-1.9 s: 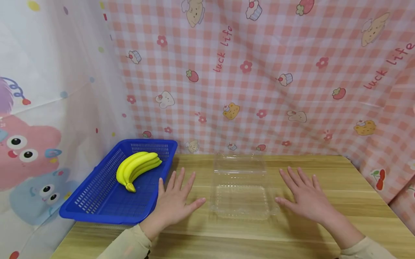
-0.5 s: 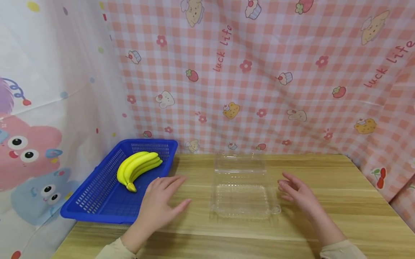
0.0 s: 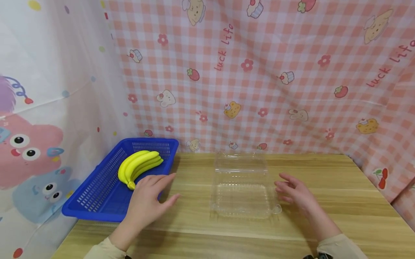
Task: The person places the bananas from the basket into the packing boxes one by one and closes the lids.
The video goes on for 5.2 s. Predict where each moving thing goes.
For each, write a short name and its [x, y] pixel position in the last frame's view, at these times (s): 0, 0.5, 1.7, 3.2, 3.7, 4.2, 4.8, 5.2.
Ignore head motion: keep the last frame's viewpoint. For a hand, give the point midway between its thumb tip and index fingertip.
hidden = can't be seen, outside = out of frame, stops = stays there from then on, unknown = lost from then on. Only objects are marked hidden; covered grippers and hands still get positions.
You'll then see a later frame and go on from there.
bunch of yellow bananas: [137, 164] [137, 164] [137, 164] [137, 164] [137, 164] [144, 164] [148, 159] [149, 160]
left hand: [178, 183] [164, 176] [147, 150] [148, 138] [149, 146] [151, 150] [152, 155] [152, 156]

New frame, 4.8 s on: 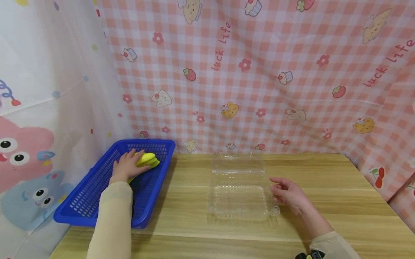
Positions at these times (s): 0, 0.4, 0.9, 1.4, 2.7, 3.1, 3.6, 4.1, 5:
bunch of yellow bananas: [144, 163] [144, 163] [141, 168] [142, 169] [144, 159] [146, 155] [151, 152] [162, 148] [191, 151]
left hand: [148, 157] [148, 157] [146, 160] [146, 162] [149, 149] [150, 146] [157, 144] [167, 143] [196, 149]

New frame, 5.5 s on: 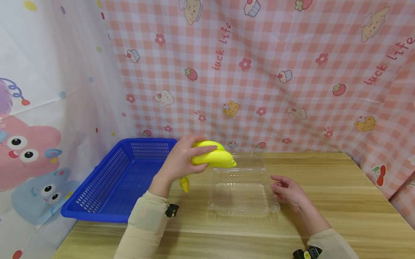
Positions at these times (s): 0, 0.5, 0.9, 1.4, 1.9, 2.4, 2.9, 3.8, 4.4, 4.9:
bunch of yellow bananas: [206, 157] [223, 166] [236, 172] [242, 178] [245, 184] [246, 188] [246, 190] [246, 190] [246, 190] [243, 189]
left hand: [211, 156] [227, 164] [239, 171] [247, 178] [248, 183] [251, 187] [251, 189] [250, 188] [249, 187] [241, 181]

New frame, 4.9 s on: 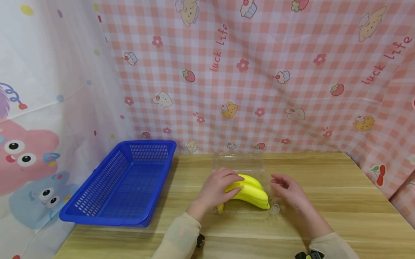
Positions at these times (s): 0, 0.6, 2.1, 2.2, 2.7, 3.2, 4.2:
left hand: [240, 182] [223, 168] [206, 160] [206, 161] [207, 161] [209, 161] [211, 163]
right hand: [267, 178] [266, 173] [267, 160] [267, 160] [266, 157] [265, 159] [260, 163]

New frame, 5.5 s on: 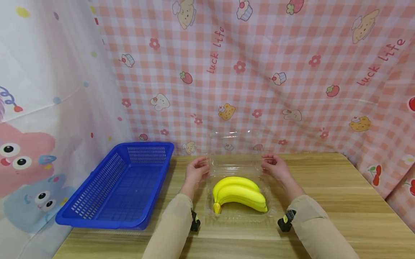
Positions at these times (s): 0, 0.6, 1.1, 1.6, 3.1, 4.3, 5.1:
clear plastic clamshell box: [237, 181] [237, 182] [238, 184] [238, 189] [239, 194] stops
left hand: [208, 161] [206, 162] [205, 165] [205, 171] [205, 182] [205, 184] [204, 186]
right hand: [259, 158] [261, 160] [262, 163] [264, 169] [267, 182] [266, 182] [270, 186]

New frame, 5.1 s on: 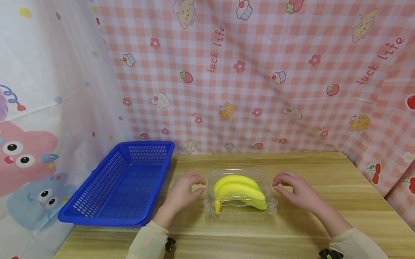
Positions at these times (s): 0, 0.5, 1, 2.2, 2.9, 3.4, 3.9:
left hand: [204, 184] [203, 186] [206, 191] [209, 199] stops
right hand: [270, 185] [272, 183] [270, 190] [267, 196] stops

